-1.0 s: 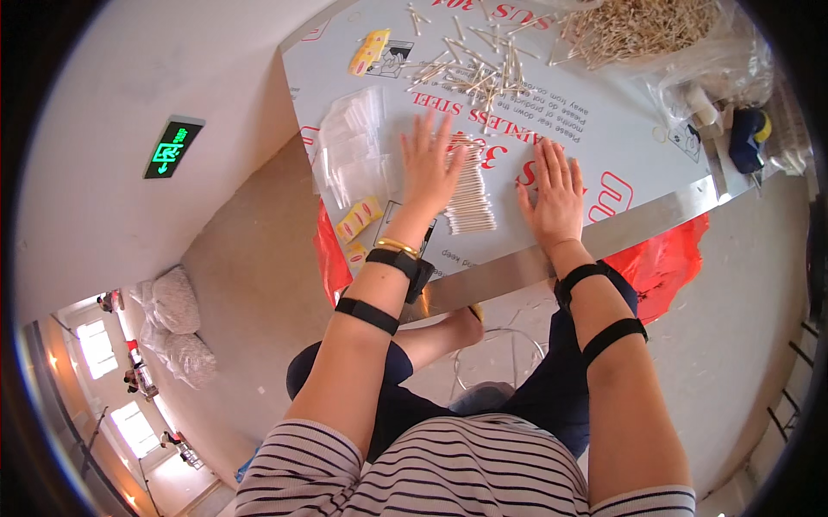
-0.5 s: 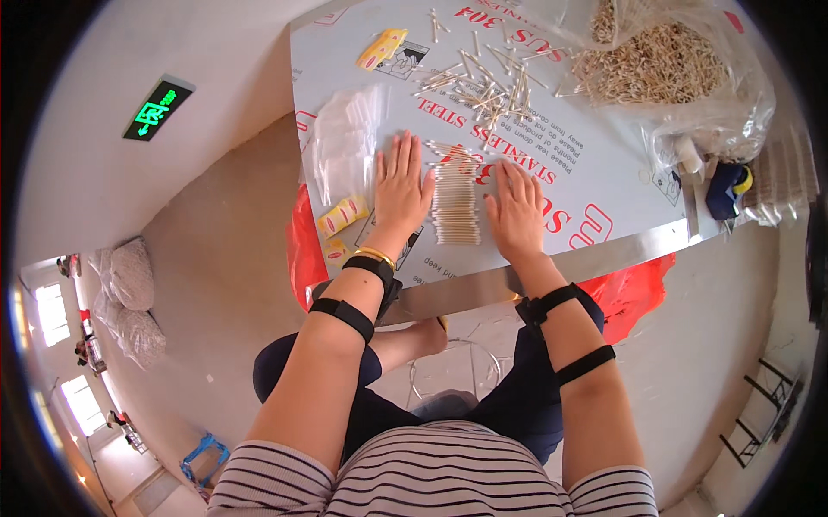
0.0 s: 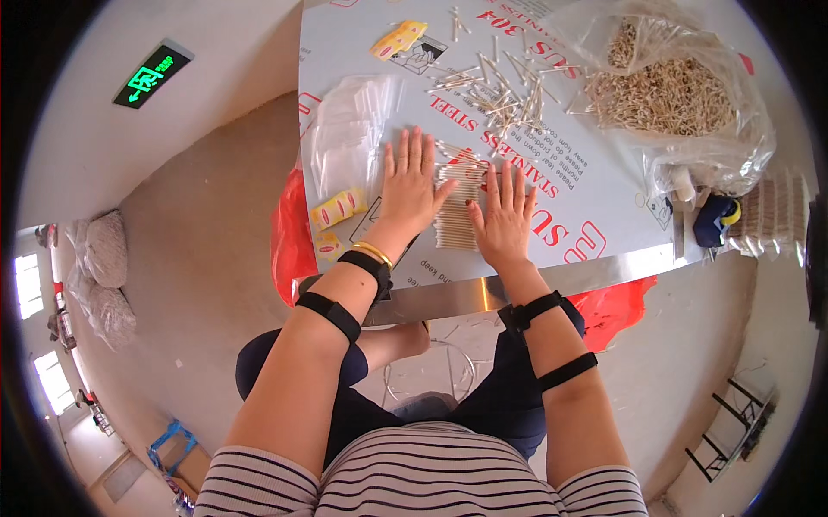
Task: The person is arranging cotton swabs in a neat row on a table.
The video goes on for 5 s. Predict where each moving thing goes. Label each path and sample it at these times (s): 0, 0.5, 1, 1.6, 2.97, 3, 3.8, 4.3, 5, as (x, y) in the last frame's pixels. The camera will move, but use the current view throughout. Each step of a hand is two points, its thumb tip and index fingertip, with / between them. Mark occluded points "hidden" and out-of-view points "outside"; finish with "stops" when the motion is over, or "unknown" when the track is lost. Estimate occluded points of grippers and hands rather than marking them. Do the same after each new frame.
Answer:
white-tipped cotton swab: hidden hidden (455, 160) (449, 161) outside outside hidden hidden hidden
left hand: (457, 179)/(427, 135) (461, 179)/(431, 134) (423, 176)/(423, 153) (431, 177)/(431, 159) outside outside (409, 214)/(398, 161) (444, 144)/(448, 132) (448, 155)/(448, 153)
right hand: (469, 203)/(494, 167) (471, 202)/(491, 166) (468, 169)/(458, 166) (463, 162)/(459, 157) (508, 516)/(500, 512) (515, 516)/(506, 512) (602, 299)/(619, 282) (536, 213)/(537, 197) (510, 157)/(512, 152)

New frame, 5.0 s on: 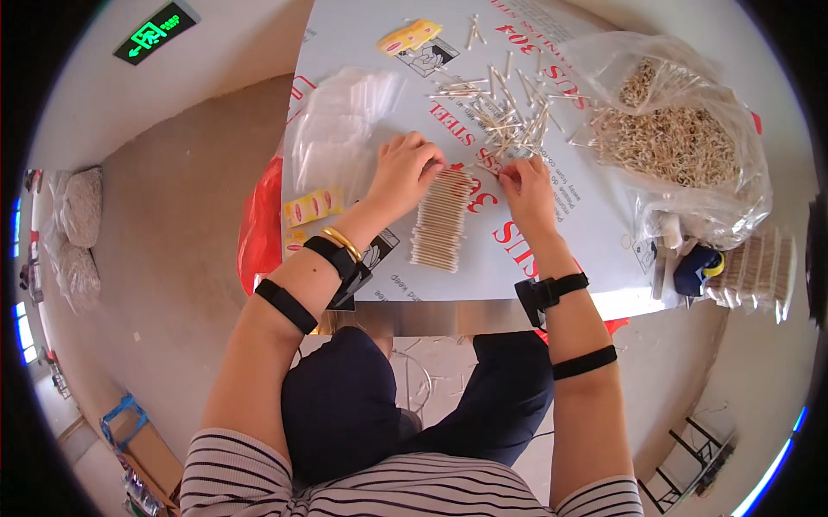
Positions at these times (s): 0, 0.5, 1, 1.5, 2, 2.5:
white-tipped cotton swab: (486, 168) (465, 159) (461, 172) stops
white-tipped cotton swab: hidden hidden hidden (501, 132) (495, 125) (480, 132)
left hand: (438, 167)/(439, 165) (438, 167)/(448, 152) (443, 170)/(448, 164) (444, 162)/(444, 158) (445, 160)/(444, 154) (455, 152)/(451, 142)
right hand: (502, 178)/(505, 174) (490, 160)/(490, 153) (517, 171)/(510, 153) (511, 145)/(506, 135) (504, 127)/(498, 121) (495, 126)/(494, 120)

